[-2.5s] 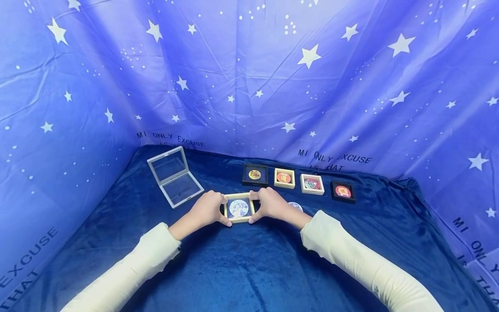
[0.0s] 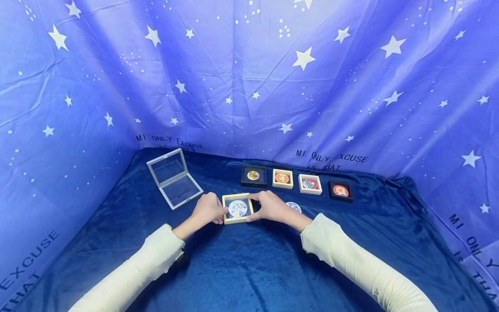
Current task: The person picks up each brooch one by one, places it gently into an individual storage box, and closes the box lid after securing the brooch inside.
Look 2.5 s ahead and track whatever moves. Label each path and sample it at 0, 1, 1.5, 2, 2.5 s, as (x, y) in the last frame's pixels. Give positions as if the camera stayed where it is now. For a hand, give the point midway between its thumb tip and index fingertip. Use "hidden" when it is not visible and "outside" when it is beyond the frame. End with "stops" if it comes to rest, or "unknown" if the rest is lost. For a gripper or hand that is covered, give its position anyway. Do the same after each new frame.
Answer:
cream display box with blue-white brooch: (238, 209) (238, 209) (238, 207) (249, 196) (269, 182)
left hand: (231, 214) (228, 207) (210, 180) (178, 153) (158, 152)
right hand: (252, 208) (254, 204) (256, 204) (266, 192) (285, 178)

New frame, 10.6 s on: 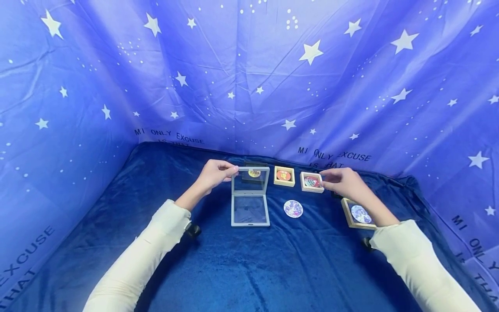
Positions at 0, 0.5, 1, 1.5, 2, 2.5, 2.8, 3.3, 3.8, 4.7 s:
round purple brooch: (293, 208) (293, 208) (293, 208) (293, 208) (292, 208) (292, 207) (291, 207) (292, 207) (288, 201) (265, 194)
right hand: (327, 180) (304, 192) (296, 206) (295, 211) (295, 211) (295, 212) (296, 212) (296, 211) (290, 204) (267, 197)

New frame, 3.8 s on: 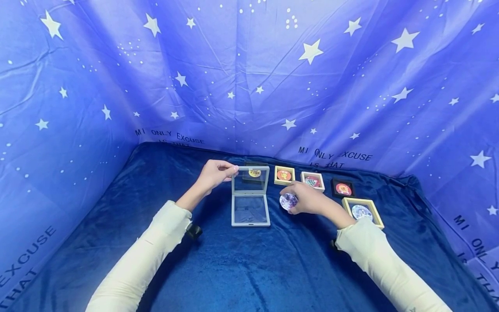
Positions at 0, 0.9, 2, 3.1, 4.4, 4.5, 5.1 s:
round purple brooch: (288, 201) (266, 194) (252, 202) (249, 208) stops
right hand: (291, 204) (268, 197) (254, 205) (252, 212) (252, 213) (252, 213) (253, 208)

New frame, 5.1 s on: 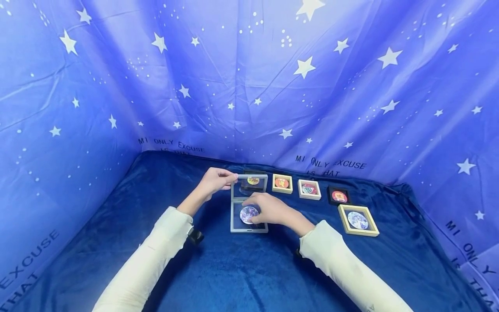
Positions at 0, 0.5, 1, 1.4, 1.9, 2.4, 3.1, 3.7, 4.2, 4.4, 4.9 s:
left hand: (243, 177) (242, 177) (241, 176) (241, 179) (241, 182) (242, 184) (242, 185) (242, 185) (242, 188) (242, 188) (243, 193)
right hand: (251, 212) (267, 170) (271, 169) (270, 175) (270, 181) (268, 185) (268, 185) (269, 186) (270, 187) (269, 188) (269, 192)

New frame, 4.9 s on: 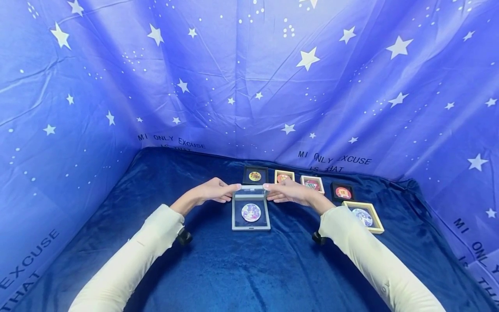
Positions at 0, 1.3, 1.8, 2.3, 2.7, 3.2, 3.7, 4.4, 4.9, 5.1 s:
left hand: (244, 191) (244, 207) (245, 212) (245, 215) (245, 216) (245, 217) (247, 215) (237, 206) stops
right hand: (271, 189) (270, 206) (270, 211) (269, 214) (269, 215) (268, 216) (269, 216) (271, 205) (274, 207) (279, 205)

